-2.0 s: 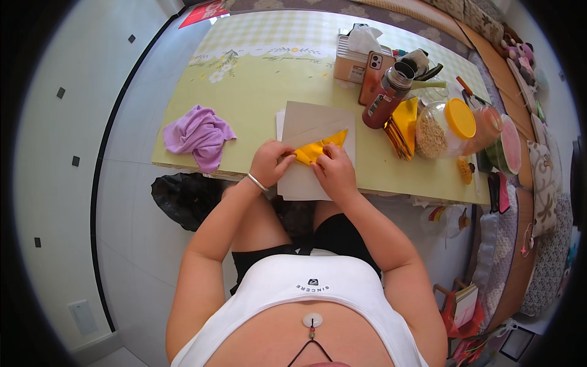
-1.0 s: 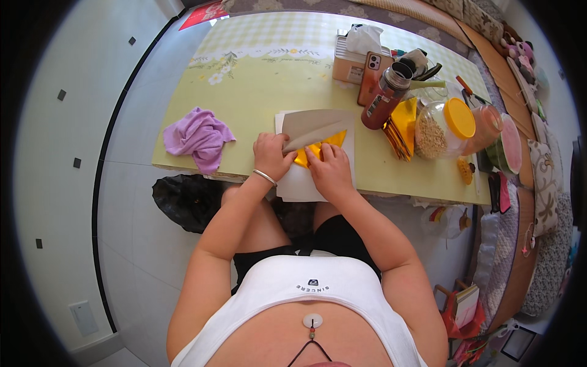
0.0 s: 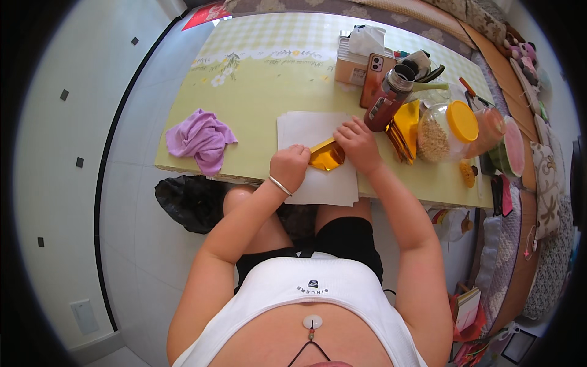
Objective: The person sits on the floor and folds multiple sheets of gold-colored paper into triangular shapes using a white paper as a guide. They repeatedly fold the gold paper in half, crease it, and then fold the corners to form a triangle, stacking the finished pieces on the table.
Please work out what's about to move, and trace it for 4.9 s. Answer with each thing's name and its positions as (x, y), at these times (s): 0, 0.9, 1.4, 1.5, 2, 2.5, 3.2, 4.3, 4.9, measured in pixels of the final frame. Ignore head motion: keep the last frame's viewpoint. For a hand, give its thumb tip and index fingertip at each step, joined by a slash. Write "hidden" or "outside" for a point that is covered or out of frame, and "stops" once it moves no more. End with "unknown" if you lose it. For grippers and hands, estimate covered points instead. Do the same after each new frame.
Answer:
gold foil paper sheet: (326, 154) (324, 155) (323, 155) (327, 155) (327, 164) (324, 170) (322, 146) (323, 145) (376, 141)
left hand: (304, 158)/(305, 151) (297, 158)/(295, 156) (301, 169)/(300, 156) (320, 173)/(316, 146) (311, 192)/(305, 156) (305, 180)/(305, 165) (297, 150)/(298, 147) (291, 148)/(290, 143) (338, 157)/(333, 154)
right hand: (342, 140)/(337, 133) (339, 154)/(334, 140) (339, 153)/(334, 139) (339, 153)/(334, 139) (349, 168)/(348, 145) (348, 173)/(344, 157) (349, 150)/(351, 148) (354, 153)/(352, 153) (360, 178)/(363, 171)

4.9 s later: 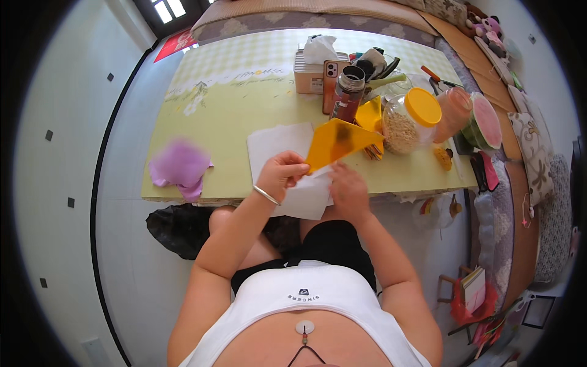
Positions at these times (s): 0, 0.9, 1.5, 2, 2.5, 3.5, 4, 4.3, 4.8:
gold foil paper sheet: (338, 143) (370, 117) (370, 123) (370, 123) hidden hidden hidden hidden hidden
gold foil paper sheet: (301, 188) (294, 169) (290, 172) (286, 179) (284, 171) stops
left hand: (306, 165)/(301, 163) (377, 138)/(375, 142) (282, 201)/(272, 168) (261, 228)/(268, 182) (257, 172)/(245, 158) (265, 176)/(266, 169) (290, 207)/(282, 171) (290, 210)/(284, 173) (278, 210)/(268, 176)
right hand: (331, 182)/(333, 174) (311, 191)/(309, 172) (312, 211)/(306, 179) (319, 197)/(315, 191) (311, 167)/(321, 173) (312, 167)/(321, 170) (312, 166)/(321, 169) (313, 167)/(322, 165) (307, 205)/(312, 172)

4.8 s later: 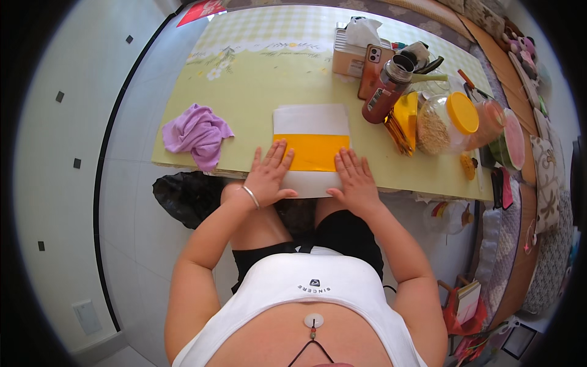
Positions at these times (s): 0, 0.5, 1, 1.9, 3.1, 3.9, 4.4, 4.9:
left hand: (297, 191)/(291, 153) (281, 144)/(277, 133) (280, 135)/(281, 135) (284, 136)/(282, 134) (284, 149)/(275, 153) (284, 157)/(301, 148) (324, 190)/(320, 151) (318, 166)/(313, 156)
right hand: (328, 190)/(338, 156) (341, 148)/(349, 130) (348, 135)/(347, 137) (345, 146)/(349, 153) (347, 154)/(353, 158) (329, 175)/(329, 151) (347, 169)/(346, 153) (345, 163)/(344, 157)

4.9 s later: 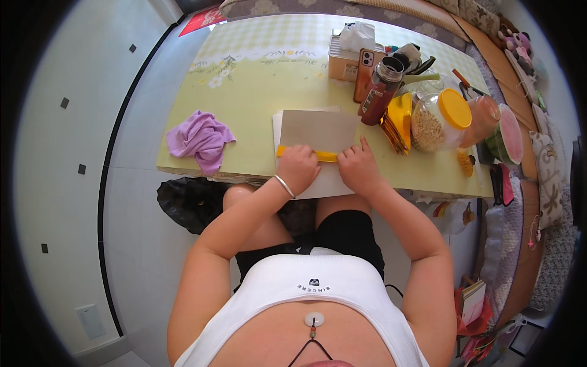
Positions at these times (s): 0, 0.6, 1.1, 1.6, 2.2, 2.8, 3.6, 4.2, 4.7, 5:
gold foil paper sheet: (318, 156) (310, 148) (311, 152) (311, 150) (311, 147) (310, 146) (313, 142) (302, 139) stops
left hand: (317, 168)/(312, 159) (292, 152)/(305, 154) (299, 182)/(301, 169) (288, 153)/(281, 153) (321, 181)/(313, 146) (321, 180)/(311, 147) (305, 166)/(309, 138) (317, 160)/(311, 156) (310, 153)/(306, 156) (311, 151)/(306, 155)
right hand: (344, 165)/(342, 159) (346, 179)/(340, 173) (327, 176)/(329, 174) (334, 141)/(340, 141) (330, 134)/(337, 135) (329, 134)/(339, 128) (329, 165)/(324, 148) (330, 156)/(332, 150) (312, 180)/(317, 147) (309, 181)/(318, 146)

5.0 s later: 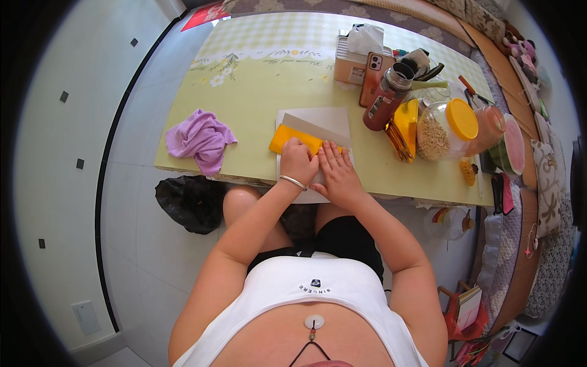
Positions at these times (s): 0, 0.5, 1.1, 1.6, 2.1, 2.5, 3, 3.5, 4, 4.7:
gold foil paper sheet: (305, 143) (304, 153) (309, 156) (311, 156) (310, 155) (310, 160) (315, 163) (315, 164) (308, 143) (318, 154)
left hand: (313, 155)/(308, 159) (272, 169)/(282, 158) (288, 164)/(290, 151) (287, 159)/(288, 143) (292, 176)/(292, 166) (295, 150)/(293, 138) (296, 174)/(297, 155) (294, 174)/(292, 167) (277, 153)/(276, 151) (287, 163)/(286, 156)
right hand: (310, 186)/(321, 149) (322, 192)/(314, 170) (307, 175)/(315, 174) (310, 171)/(306, 158) (309, 170)/(304, 156) (328, 149)/(325, 127) (329, 168)/(329, 144) (339, 168)/(339, 144) (338, 144)/(341, 141) (349, 156)/(348, 154)

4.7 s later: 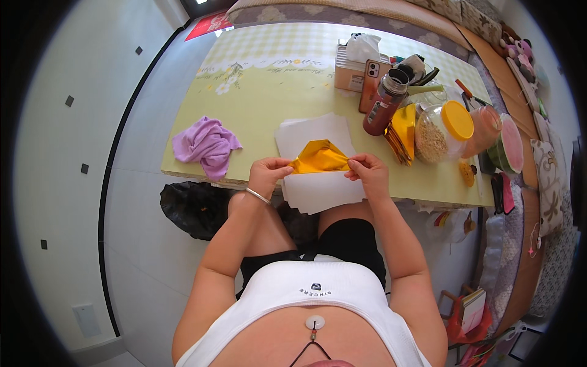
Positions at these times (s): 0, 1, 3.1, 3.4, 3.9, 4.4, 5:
gold foil paper sheet: (320, 158) (341, 147) (407, 128) (407, 128) hidden hidden hidden
gold foil paper sheet: (321, 187) (330, 182) (312, 163) (324, 162) (325, 167) (319, 169) (315, 165)
left hand: (290, 167)/(289, 161) (305, 164)/(302, 160) (373, 170)/(367, 160) (311, 217)/(318, 175) (303, 208)/(314, 175) (302, 182)/(304, 157) (289, 161)/(296, 147)
right hand: (350, 160)/(349, 158) (349, 164)/(351, 157) (350, 167)/(350, 160) (340, 164)/(339, 158) (401, 141)/(406, 128) (360, 178)/(351, 168) (348, 207)/(333, 183)

